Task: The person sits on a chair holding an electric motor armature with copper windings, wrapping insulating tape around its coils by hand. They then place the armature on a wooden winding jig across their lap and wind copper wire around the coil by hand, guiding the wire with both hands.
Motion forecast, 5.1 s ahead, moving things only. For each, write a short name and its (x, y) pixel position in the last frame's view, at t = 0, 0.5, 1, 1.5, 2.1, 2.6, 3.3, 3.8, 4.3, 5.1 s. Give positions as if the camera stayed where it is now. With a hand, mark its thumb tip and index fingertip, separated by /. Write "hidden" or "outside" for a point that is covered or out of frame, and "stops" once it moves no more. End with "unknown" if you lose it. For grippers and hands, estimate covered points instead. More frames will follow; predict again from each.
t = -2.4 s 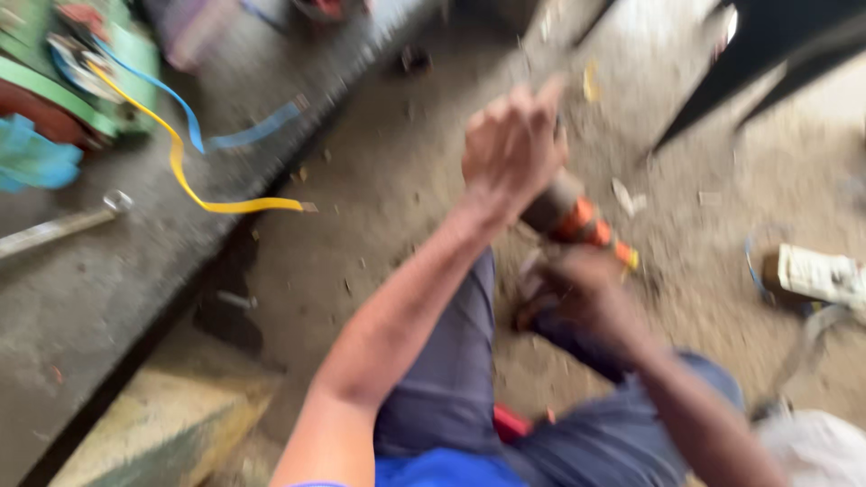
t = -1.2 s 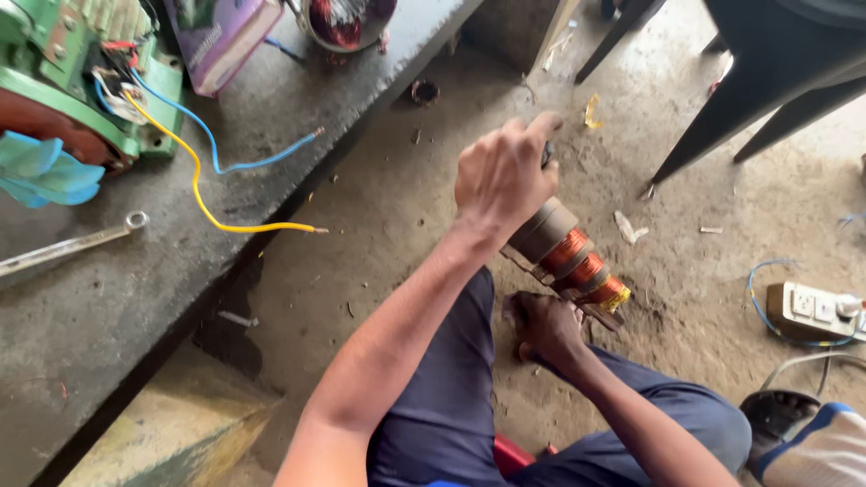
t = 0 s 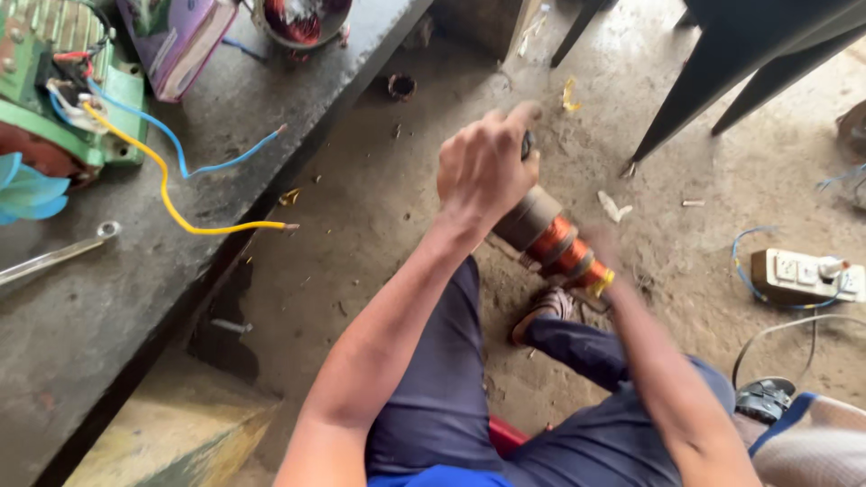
small whitish cloth scrap: hidden hidden (519, 279) (492, 306) (537, 270) (560, 249) (500, 299) (497, 291) hidden hidden
left hand: (528, 149)/(533, 111) (519, 145)/(523, 105) (526, 145)/(533, 107) (528, 150)/(530, 105) (527, 158)/(528, 117) (533, 156)/(540, 120) (529, 152)/(538, 109) (539, 150)/(541, 112) (543, 152)/(544, 110) (543, 161)/(547, 118)
right hand: (559, 243)/(550, 237) (534, 268)/(530, 260) (529, 308)/(516, 284) (514, 307)/(505, 298) (557, 274)/(539, 264) (562, 273)/(567, 246) (514, 314)/(510, 291) (516, 320)/(509, 298) (505, 315)/(506, 312) (543, 260)/(539, 249)

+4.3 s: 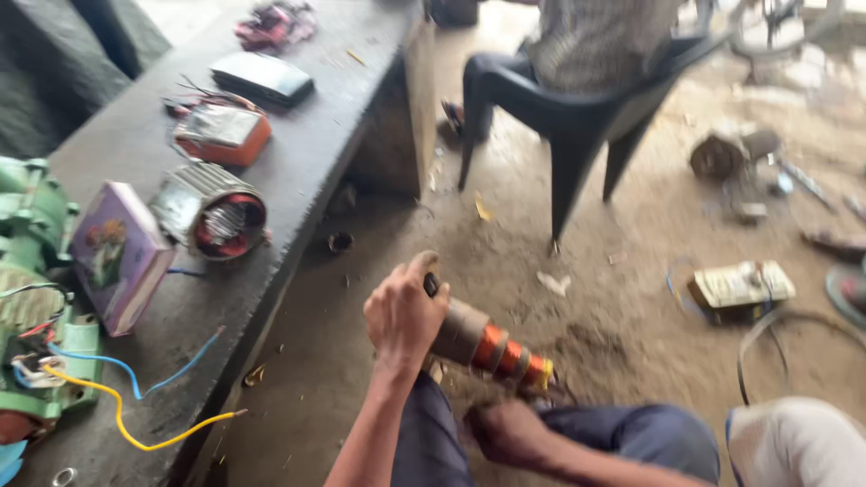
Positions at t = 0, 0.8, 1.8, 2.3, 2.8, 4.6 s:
small whitish cloth scrap: hidden hidden (475, 399) (475, 399) (477, 389) (501, 336)
right hand: (486, 432)/(485, 428) (498, 364)/(492, 355) (466, 382)/(471, 386) (472, 387)/(474, 390) (476, 379)/(480, 382) (504, 328)/(488, 335)

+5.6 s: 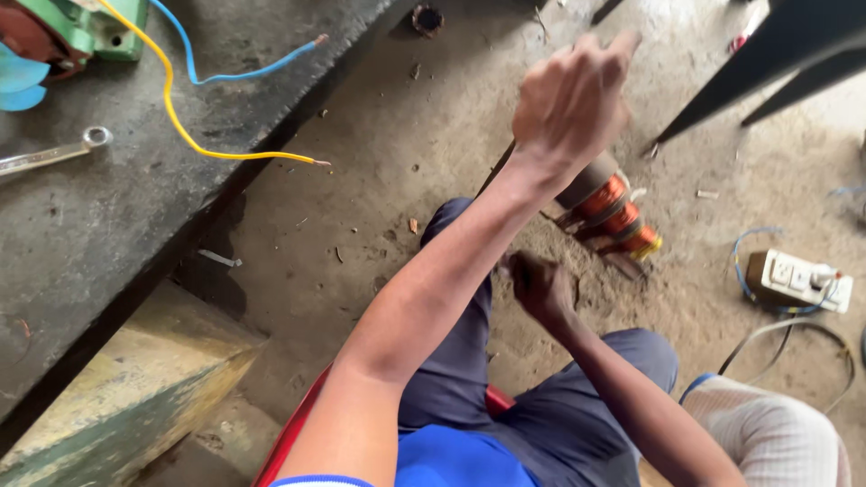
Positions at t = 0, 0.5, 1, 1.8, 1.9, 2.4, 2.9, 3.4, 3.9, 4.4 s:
wooden winding jig with copper coils: (585, 187) (578, 186) (570, 191) (577, 192) (569, 193) (586, 200) (573, 194) (571, 190) (560, 179) (572, 183)
small whitish cloth scrap: (503, 266) (501, 273) (543, 240) (622, 179) (625, 178) (643, 175) (639, 174) (617, 186) (559, 234) (544, 246)
left hand: (591, 63)/(613, 46) (580, 76)/(612, 39) (577, 83)/(601, 49) (579, 104)/(608, 55) (586, 103)/(616, 64) (593, 100)/(613, 62) (584, 103)/(603, 57) (583, 100)/(593, 49) (562, 84)/(583, 38) (574, 82)/(595, 37)
right hand: (523, 268)/(516, 262) (519, 266)/(509, 262) (515, 268)/(506, 255) (605, 186)/(595, 183) (567, 211)/(559, 209) (582, 232)/(577, 230) (620, 199)/(611, 192) (600, 219)/(593, 209) (575, 236)/(562, 231) (564, 248)/(559, 237)

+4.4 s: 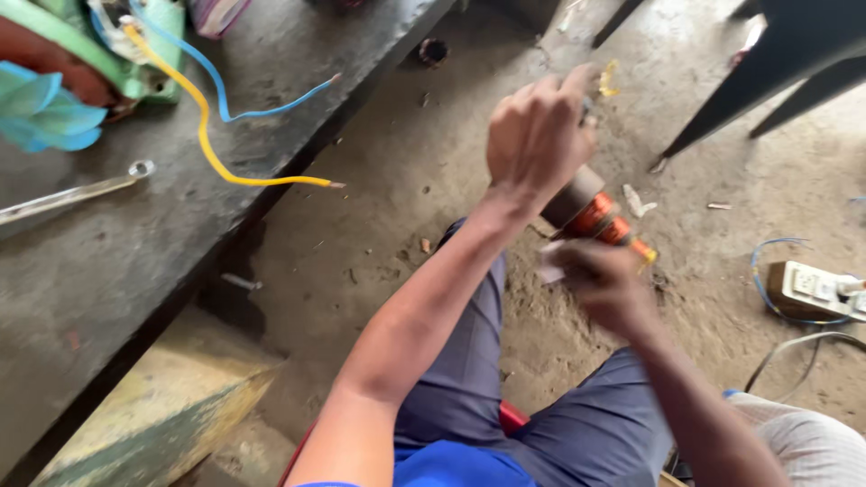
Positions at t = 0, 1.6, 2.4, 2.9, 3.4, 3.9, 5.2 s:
wooden winding jig with copper coils: (574, 200) (562, 201) (562, 195) (564, 183) (534, 179) (575, 187) (568, 210)
small whitish cloth scrap: (552, 262) (622, 173) (513, 278) hidden hidden hidden (645, 185)
left hand: (570, 107)/(586, 66) (577, 115)/(582, 75) (568, 111)/(577, 65) (579, 107)/(572, 57) (522, 122)/(519, 90) (572, 131)/(576, 81) (580, 132)/(588, 90)
right hand: (571, 264)/(566, 253) (617, 195)/(608, 196) (532, 268)/(529, 260) (520, 263)/(522, 259) (510, 282)/(506, 274) (565, 226)/(562, 217) (634, 199)/(620, 190)

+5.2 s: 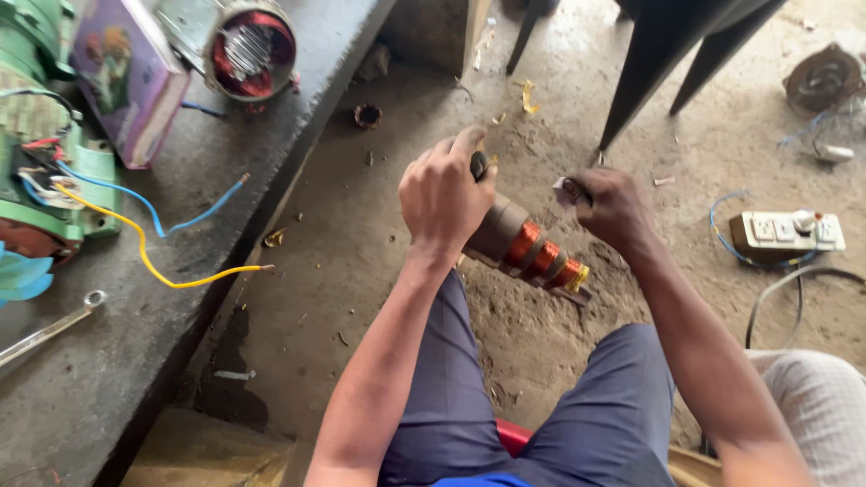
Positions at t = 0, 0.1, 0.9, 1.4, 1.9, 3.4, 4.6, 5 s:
wooden winding jig with copper coils: (498, 233) (496, 232) (502, 242) (533, 270) (512, 244) (475, 227) (539, 296) (554, 294)
small whitish cloth scrap: (564, 191) (565, 201) hidden hidden hidden hidden (678, 275) (639, 383)
left hand: (487, 164)/(480, 130) (483, 167)/(474, 136) (492, 179)/(496, 141) (511, 313)/(560, 271) (527, 280)/(544, 233) (493, 262)/(519, 207) (467, 304)/(467, 262) (473, 304)/(472, 260)
right hand: (560, 206)/(545, 201) (549, 212)/(537, 209) (544, 243)/(535, 237) (520, 269)/(504, 265) (475, 290)/(471, 290) (531, 249)/(523, 240) (692, 270)/(661, 262) (639, 401)/(647, 397)

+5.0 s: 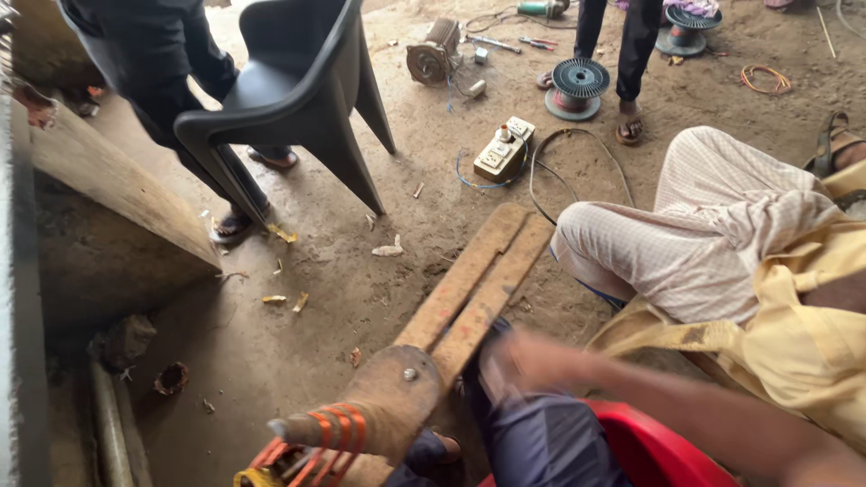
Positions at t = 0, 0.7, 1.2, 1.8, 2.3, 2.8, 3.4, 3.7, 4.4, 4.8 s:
wooden winding jig with copper coils: (392, 386) (400, 383) (405, 395) (405, 397) (407, 403) (401, 409) (407, 409) (404, 419) (403, 423) (394, 435)
small whitish cloth scrap: (494, 379) (557, 457) stops
left hand: (344, 474)/(309, 443) (363, 447)/(325, 417) (368, 460)/(308, 423) (367, 473)/(313, 429) (381, 475)/(316, 428) outside/(321, 429) (320, 467)/(323, 421) (344, 486)/(332, 434) (345, 460)/(341, 418) (352, 454)/(347, 410)
right hand: (511, 385)/(513, 376) (726, 221)/(649, 188) (589, 251)/(541, 243) (593, 258)/(565, 250) (463, 384)/(456, 381) (447, 418)/(445, 415) (394, 390)/(386, 369) (415, 369)/(409, 350) (367, 478)/(356, 464) (407, 479)/(408, 467)

